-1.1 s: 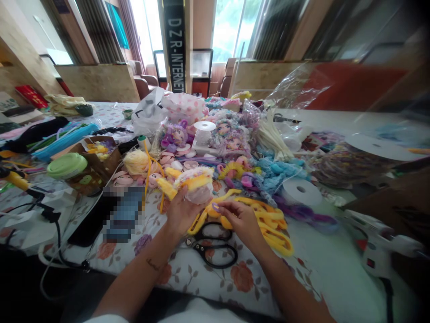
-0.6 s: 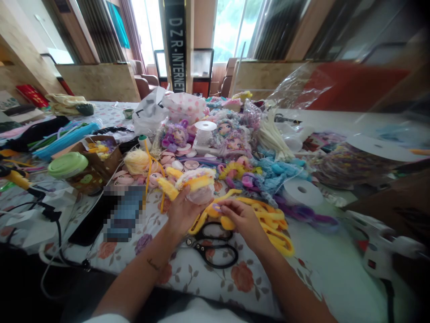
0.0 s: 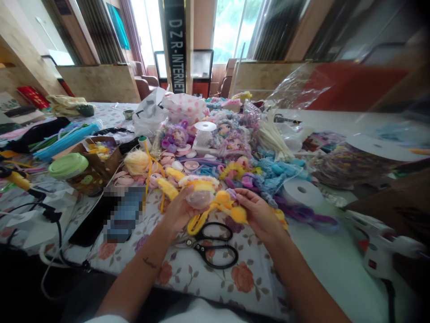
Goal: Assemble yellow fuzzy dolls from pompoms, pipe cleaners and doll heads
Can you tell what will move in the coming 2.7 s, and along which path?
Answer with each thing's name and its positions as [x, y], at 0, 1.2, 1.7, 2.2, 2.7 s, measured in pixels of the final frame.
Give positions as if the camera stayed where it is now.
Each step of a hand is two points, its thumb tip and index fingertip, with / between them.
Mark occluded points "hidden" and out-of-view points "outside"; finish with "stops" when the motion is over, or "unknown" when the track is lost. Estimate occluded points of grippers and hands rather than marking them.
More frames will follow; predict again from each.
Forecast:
partly assembled yellow and white fuzzy doll: [200, 193] [210, 203] stops
pair of joined yellow pompoms: [230, 207] [215, 193] [215, 201] [217, 209] [213, 206]
left hand: [192, 187]/[199, 186] [209, 197]/[211, 194] [206, 198]/[210, 194] [204, 202]/[211, 195] [208, 206]/[213, 198]
right hand: [236, 195]/[235, 191] [218, 202]/[216, 198] [219, 206]/[216, 207] [219, 209]/[217, 209] [215, 209]/[211, 216]

